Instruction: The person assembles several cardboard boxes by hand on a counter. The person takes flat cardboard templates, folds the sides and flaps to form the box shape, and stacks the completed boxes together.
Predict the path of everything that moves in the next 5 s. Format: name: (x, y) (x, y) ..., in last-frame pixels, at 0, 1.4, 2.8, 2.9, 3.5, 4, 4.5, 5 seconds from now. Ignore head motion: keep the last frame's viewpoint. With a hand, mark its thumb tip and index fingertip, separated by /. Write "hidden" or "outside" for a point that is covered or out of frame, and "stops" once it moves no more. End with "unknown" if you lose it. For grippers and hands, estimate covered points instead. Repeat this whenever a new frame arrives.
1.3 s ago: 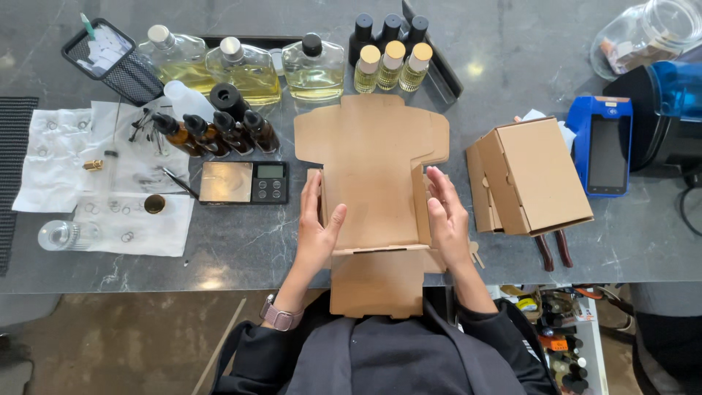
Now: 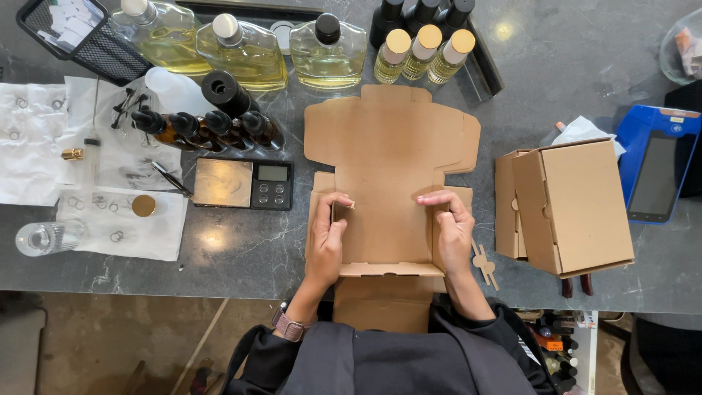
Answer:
brown cardboard mailer box: (388, 203) (390, 224) (403, 264) stops
left hand: (340, 221)/(349, 203) (331, 196)/(312, 186) (343, 239)/(345, 239) (341, 245)/(343, 252) (395, 326)/(353, 256) (345, 299)/(349, 259) (342, 293)/(340, 256) (350, 300)/(339, 257)
right hand: (437, 215)/(424, 205) (475, 203)/(491, 209) (455, 246)/(477, 237) (454, 253)/(474, 239) (456, 289)/(463, 272) (448, 293)/(446, 271) (447, 304)/(439, 269) (391, 323)/(361, 240)

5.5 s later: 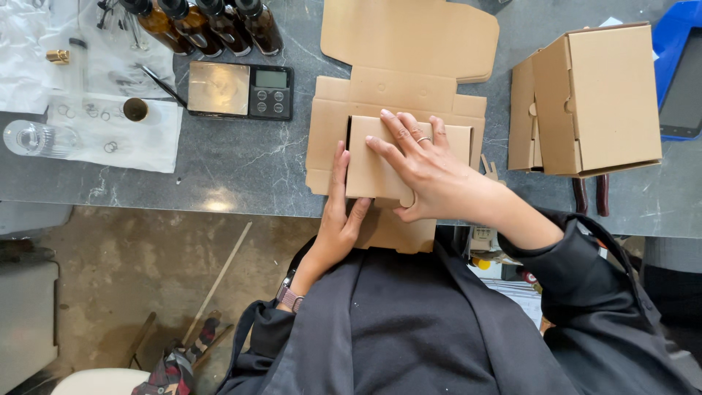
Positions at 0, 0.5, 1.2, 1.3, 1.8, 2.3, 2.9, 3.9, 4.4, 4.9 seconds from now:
brown cardboard mailer box: (408, 161) (411, 160) (410, 163) (408, 163) (401, 161) (665, 56) (649, 76) (657, 90) stops
brown cardboard mailer box template: (398, 112) (398, 112) (398, 112) (398, 112) (398, 112) (398, 112) (398, 112) (395, 137) (391, 141) (392, 146)
left hand: (366, 197)/(345, 153) (373, 197)/(348, 148) (360, 190)/(343, 148) (357, 190)/(335, 147) (357, 188)/(343, 146) (410, 174)/(417, 137) (428, 165)/(432, 140) (333, 147)/(310, 128) (330, 154)/(303, 134) (328, 160)/(295, 131)
right hand: (403, 215)/(368, 138) (410, 209)/(363, 147) (398, 208)/(356, 153) (394, 208)/(354, 154) (425, 211)/(384, 134) (606, 121)/outside (610, 126)/(687, 58) (453, 154)/(482, 120) (452, 160)/(474, 122) (457, 162)/(494, 123)

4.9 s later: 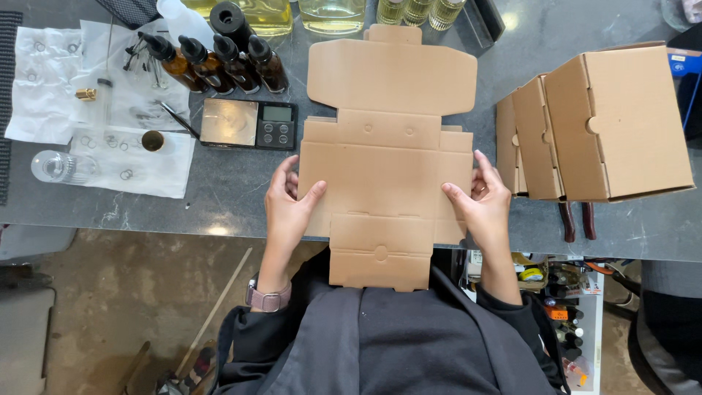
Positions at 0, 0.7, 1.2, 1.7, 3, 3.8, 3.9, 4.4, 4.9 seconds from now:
brown cardboard mailer box template: (385, 173) (381, 166) (382, 173) (382, 173) (389, 168) (381, 159) stops
left hand: (324, 186)/(295, 159) (353, 187)/(356, 170) (325, 185)/(305, 151) (310, 227)/(318, 215) (342, 199)/(341, 205) (331, 225)/(330, 195) (343, 206)/(325, 193) (355, 202)/(350, 187) (355, 199)/(353, 197)
right hand: (446, 188)/(478, 153) (417, 190)/(410, 148) (452, 184)/(472, 154) (445, 239)/(442, 221) (440, 220)/(429, 216) (438, 211)/(437, 198) (437, 208)/(445, 189) (411, 205)/(417, 186) (419, 208)/(413, 196)

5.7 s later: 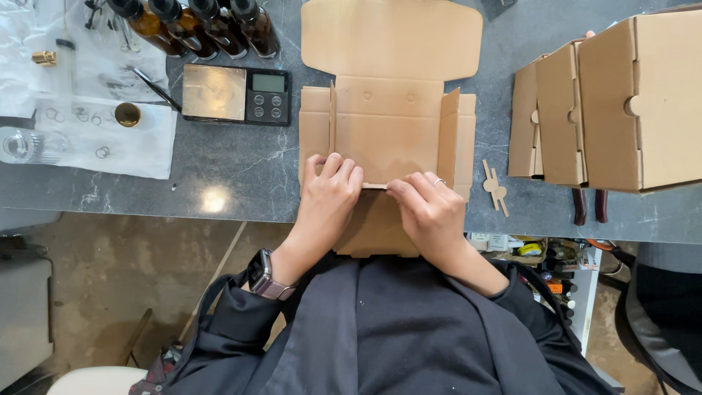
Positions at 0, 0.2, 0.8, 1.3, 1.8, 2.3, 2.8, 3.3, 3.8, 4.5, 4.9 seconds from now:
brown cardboard mailer box template: (387, 134) (390, 132) (397, 130) (390, 124) (390, 126) (398, 141) (394, 141) (395, 137) (404, 137) (403, 165) (402, 166)
left hand: (351, 184)/(352, 186) (349, 182)/(351, 184) (332, 139)/(329, 97) (341, 118)/(334, 72) (340, 119)/(359, 105) (336, 119)/(334, 89) (338, 110)/(306, 87) (332, 110)/(306, 94) (346, 115)/(335, 133) (350, 167)/(342, 171) (324, 204)/(338, 165)
right hand: (392, 187)/(389, 188) (427, 169)/(423, 174) (506, 150)/(508, 118) (443, 126)/(452, 78) (440, 127)/(425, 108) (467, 119)/(460, 87) (451, 112)/(471, 94) (470, 110)/(475, 134) (469, 112)/(473, 139) (463, 172)/(477, 160) (457, 182)/(464, 182)

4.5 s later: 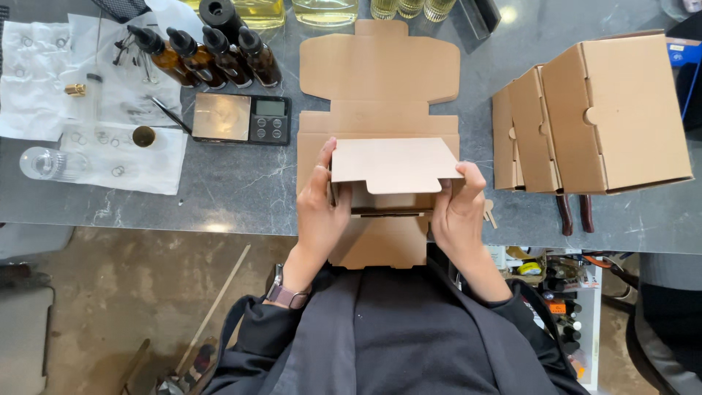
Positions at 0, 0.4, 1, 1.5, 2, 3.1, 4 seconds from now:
brown cardboard mailer box template: (393, 176) (391, 175) (386, 178) (384, 179) (383, 178) (384, 177) outside
left hand: (345, 178)/(337, 182) (321, 210)/(334, 177) (336, 197)/(323, 161) (347, 220)/(321, 174) (347, 211)/(323, 172) (338, 206)/(326, 170) (400, 150)/(413, 97)
right hand: (449, 183)/(461, 171) (444, 191)/(450, 190) (420, 214)/(440, 181) (388, 229)/(357, 163) (387, 230)/(352, 169) (383, 225)/(340, 186) (660, 160)/outside

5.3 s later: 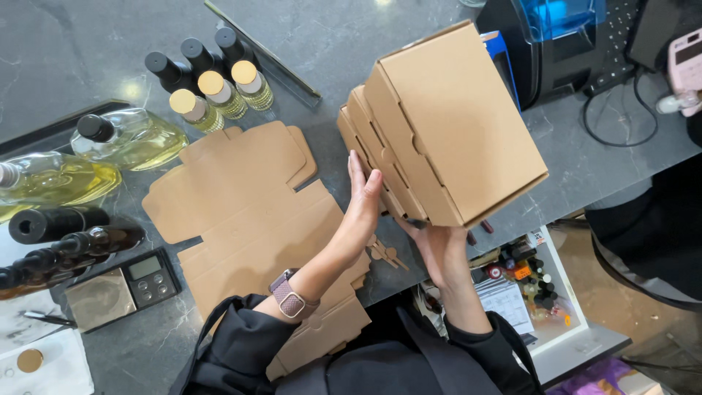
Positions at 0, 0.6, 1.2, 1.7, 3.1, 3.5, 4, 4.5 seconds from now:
brown cardboard mailer box: (406, 154) (378, 102) stops
brown cardboard mailer box template: (458, 123) (435, 68) stops
flat brown cardboard template: (263, 247) (263, 247) (273, 251) (275, 256) (280, 251) (273, 265) (274, 262) (267, 264)
closed brown cardboard box: (378, 161) (356, 114) stops
closed brown cardboard box: (360, 159) (343, 129) stops
small cardboard cutout scraps: (385, 252) (385, 252) (341, 195) (338, 200) (338, 200) (338, 200) (338, 200) hidden
left hand: (377, 165)/(349, 147) (320, 157)/(304, 127) (266, 297)/(211, 282) (233, 318)/(182, 298) (259, 287)/(232, 258) (204, 365)/(228, 344) (228, 349)/(227, 346) (214, 342)/(201, 345)
right hand: (466, 205)/(440, 172) (440, 199)/(449, 160) (354, 210)/(349, 190) (341, 253)/(351, 228) (324, 252)/(315, 229) (367, 295)/(336, 293) (355, 285)/(348, 280) (347, 279)/(355, 277)

